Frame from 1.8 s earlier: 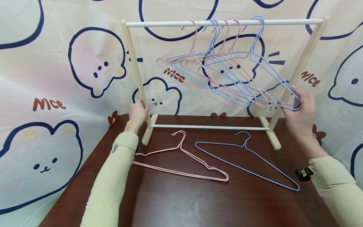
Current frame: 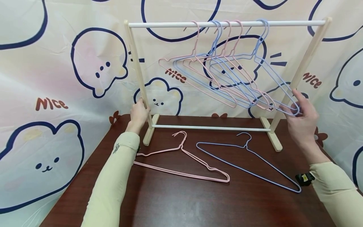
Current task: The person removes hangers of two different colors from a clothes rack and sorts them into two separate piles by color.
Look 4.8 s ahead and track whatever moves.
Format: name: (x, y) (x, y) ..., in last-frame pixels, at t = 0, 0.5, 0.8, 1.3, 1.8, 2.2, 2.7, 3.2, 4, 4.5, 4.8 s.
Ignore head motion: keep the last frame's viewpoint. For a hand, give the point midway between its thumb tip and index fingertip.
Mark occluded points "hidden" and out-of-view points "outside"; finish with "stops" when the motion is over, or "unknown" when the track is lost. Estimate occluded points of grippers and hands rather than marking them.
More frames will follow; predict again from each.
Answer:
blue wire hanger: (257, 78) (255, 78) (256, 77) (260, 74) (259, 74) (262, 71) (253, 76) (255, 75) (270, 67) (286, 73) (292, 75)
blue wire hanger: (255, 78) (252, 78) (253, 78) (254, 78) (253, 77) (253, 75) (250, 76) (250, 76) (247, 76) stops
right hand: (284, 98) (279, 101) (278, 99) (280, 98) (280, 98) (282, 94) (277, 97) (279, 97) (292, 93) (306, 101) (315, 104)

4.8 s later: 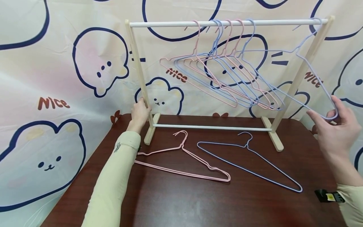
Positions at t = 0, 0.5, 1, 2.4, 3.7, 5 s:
blue wire hanger: (293, 74) (311, 64) (314, 79) (271, 139) (251, 158) (249, 159)
right hand: (316, 104) (337, 98) (333, 122) (315, 155) (289, 173) (286, 157)

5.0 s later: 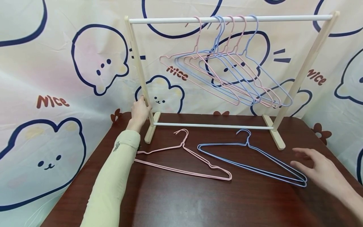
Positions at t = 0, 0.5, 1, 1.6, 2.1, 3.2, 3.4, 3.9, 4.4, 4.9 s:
blue wire hanger: (249, 73) (249, 73) (249, 73) (249, 73) (244, 73) (266, 65) (276, 67) (292, 76) (297, 90) (295, 109)
right hand: (288, 156) (293, 132) (289, 110) (276, 97) (271, 96) (293, 97) (299, 100) (319, 112) (325, 128) (327, 141)

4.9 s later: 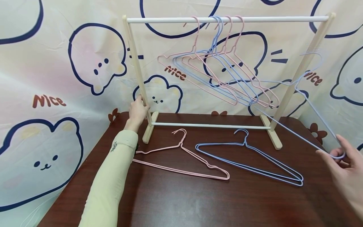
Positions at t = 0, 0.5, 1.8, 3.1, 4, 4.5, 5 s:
blue wire hanger: (292, 109) (277, 127) (250, 154) (247, 161) stops
right hand: (323, 141) (314, 154) (290, 171) (279, 156) (274, 116) (266, 101) (262, 94)

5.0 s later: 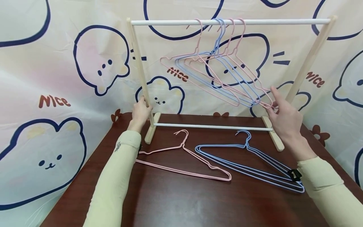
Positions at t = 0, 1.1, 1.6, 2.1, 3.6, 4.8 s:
pink wire hanger: (238, 74) (258, 69) (246, 94) (226, 117) (185, 157) (184, 160)
right hand: (264, 95) (277, 103) (269, 122) (252, 138) (215, 167) (234, 142)

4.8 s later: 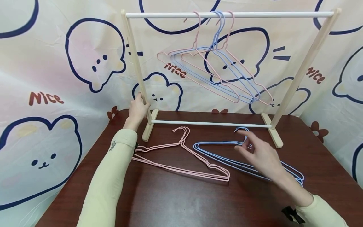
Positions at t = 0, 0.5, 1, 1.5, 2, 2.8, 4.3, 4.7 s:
pink wire hanger: (228, 69) (228, 69) (228, 69) (227, 69) (238, 63) (248, 81) (205, 130) (192, 141)
left hand: (143, 100) (141, 92) (140, 89) stops
right hand: (233, 140) (261, 109) (257, 98) (257, 93) (268, 90) (280, 110) (240, 146) (229, 154)

